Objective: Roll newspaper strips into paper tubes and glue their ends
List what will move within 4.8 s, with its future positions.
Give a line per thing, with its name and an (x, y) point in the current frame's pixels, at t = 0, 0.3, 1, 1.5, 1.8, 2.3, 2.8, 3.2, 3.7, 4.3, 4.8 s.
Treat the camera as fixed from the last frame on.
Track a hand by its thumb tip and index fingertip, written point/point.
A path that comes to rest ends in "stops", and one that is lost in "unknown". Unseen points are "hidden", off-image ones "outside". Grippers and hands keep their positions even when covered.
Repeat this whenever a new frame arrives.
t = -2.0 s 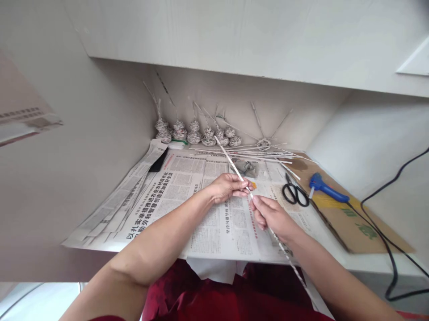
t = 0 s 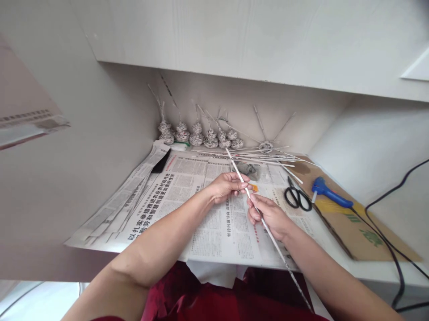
rolled newspaper tube: (267, 227) (270, 227) (271, 231) (268, 233) (276, 238) (269, 235) (276, 239) (276, 240) (280, 242) (273, 230) (273, 162)
left hand: (249, 185)/(249, 181) (250, 186)/(250, 180) (249, 185)/(250, 181) (249, 185)/(250, 182) (247, 181)/(249, 182) (246, 180)/(248, 181) (244, 177)/(247, 178) (243, 176)/(247, 178) (243, 176)/(247, 178) (217, 158)/(222, 157) (230, 172)/(231, 174)
right hand: (252, 194)/(251, 206) (251, 196)/(250, 205) (253, 195)/(252, 207) (252, 193)/(250, 204) (252, 195)/(253, 208) (252, 194)/(251, 204) (253, 194)/(252, 205) (251, 193)/(252, 204) (253, 192)/(254, 206) (266, 221)/(269, 234) (285, 167)/(285, 170)

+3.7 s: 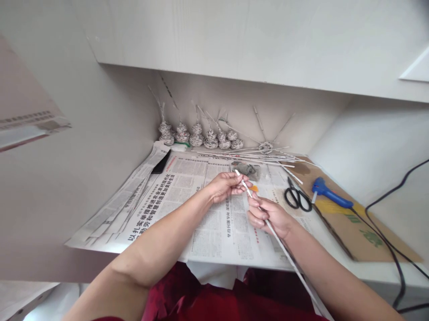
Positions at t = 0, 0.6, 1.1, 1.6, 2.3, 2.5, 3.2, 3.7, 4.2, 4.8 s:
rolled newspaper tube: (280, 243) (273, 231) (273, 163) (255, 154) hidden hidden hidden hidden hidden hidden
orange plastic tool: (254, 188) (254, 188) (254, 188) (254, 188) (254, 188) (254, 188) (254, 188) (236, 180) (241, 187) (241, 187)
left hand: (243, 176)/(247, 179) (217, 158)/(221, 158) (230, 173)/(231, 174) (234, 181)/(235, 181) (234, 182)/(236, 181) (234, 182)/(235, 181) (234, 182)/(236, 181) (231, 174)/(232, 175) (226, 166)/(225, 176) (236, 176)/(239, 172)
right hand: (253, 193)/(254, 206) (266, 221)/(269, 235) (284, 168)/(284, 171) (253, 149)/(249, 155) (251, 154)/(250, 160) (251, 153)/(250, 155) unknown

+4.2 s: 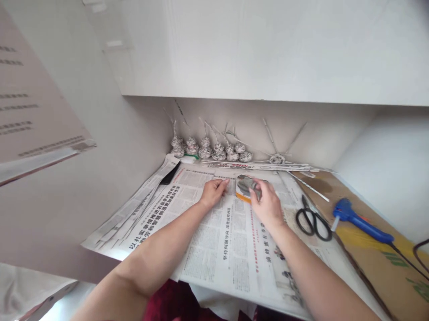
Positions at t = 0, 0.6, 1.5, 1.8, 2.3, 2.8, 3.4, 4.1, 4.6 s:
crumpled gray cloth: (248, 185) (243, 189) (241, 189) (242, 188) (241, 191) stops
left hand: (228, 181)/(227, 191) (238, 191)/(243, 187) (240, 192)/(239, 193) (240, 196)/(240, 193) (240, 194)/(239, 190) (239, 194)/(233, 191) (239, 194)/(238, 191) (195, 178)/(190, 182) (154, 186)/(152, 186)
right hand: (250, 191)/(252, 185) (253, 194)/(245, 188) (248, 196)/(239, 188) (249, 197)/(239, 191) (248, 195)/(240, 186) (247, 195)/(240, 187) (248, 195)/(240, 187) (249, 194)/(243, 185) (250, 193)/(245, 190)

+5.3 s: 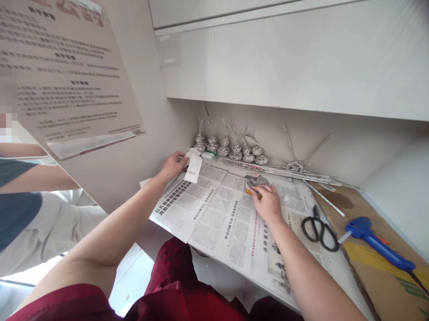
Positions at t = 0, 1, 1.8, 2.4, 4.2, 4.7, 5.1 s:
long newspaper strip with green print: (178, 169) (216, 177) (189, 232) (202, 242) (213, 242) stops
left hand: (188, 158)/(187, 156) (197, 173)/(197, 173) unknown
right hand: (254, 192)/(251, 190) (270, 183)/(268, 188) (264, 183)/(259, 186) (252, 189)/(247, 194) (244, 194)/(242, 198) stops

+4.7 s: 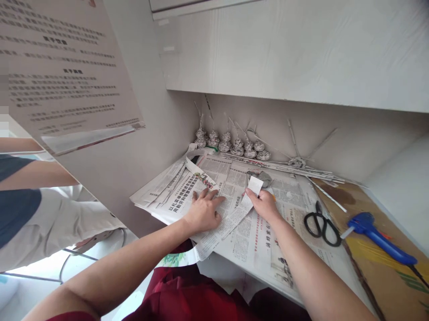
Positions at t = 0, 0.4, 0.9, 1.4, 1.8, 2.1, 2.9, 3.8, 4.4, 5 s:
long newspaper strip with green print: (216, 239) (215, 237) (215, 237) (212, 241) (212, 241) (211, 241) (212, 239) (218, 233) (223, 226) (221, 234)
left hand: (215, 215)/(224, 198) (201, 214)/(214, 197) (211, 202)/(221, 192) (180, 226)/(186, 201) (170, 224)/(179, 206) (171, 226)/(180, 205) (180, 208)/(184, 201) (256, 187)/(257, 186) (249, 179)/(248, 178) (255, 188)/(259, 193)
right hand: (247, 190)/(244, 195) (247, 190)/(244, 195) (247, 190)/(243, 194) (246, 190)/(244, 195) (246, 190)/(244, 195) (246, 190)/(244, 195) (247, 190)/(245, 196) (249, 191)/(246, 195) (260, 182)/(257, 185) (268, 185)/(264, 185)

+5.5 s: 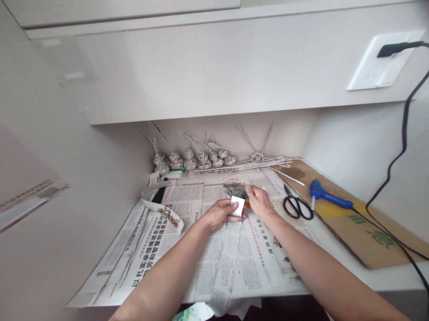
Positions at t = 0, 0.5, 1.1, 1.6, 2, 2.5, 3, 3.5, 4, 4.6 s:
left hand: (239, 205)/(245, 207) (240, 205)/(245, 206) (239, 205)/(244, 205) (238, 201)/(243, 203) (237, 201)/(243, 203) (237, 202)/(242, 204) (235, 199)/(240, 200) stops
right hand: (245, 187)/(241, 190) (241, 197)/(240, 188) (243, 196)/(239, 185) (243, 190)/(238, 184) (242, 194)/(239, 181) (244, 190)/(240, 185) (242, 189)/(241, 191) (239, 198)/(232, 196) (238, 198)/(233, 198) (240, 197)/(235, 200)

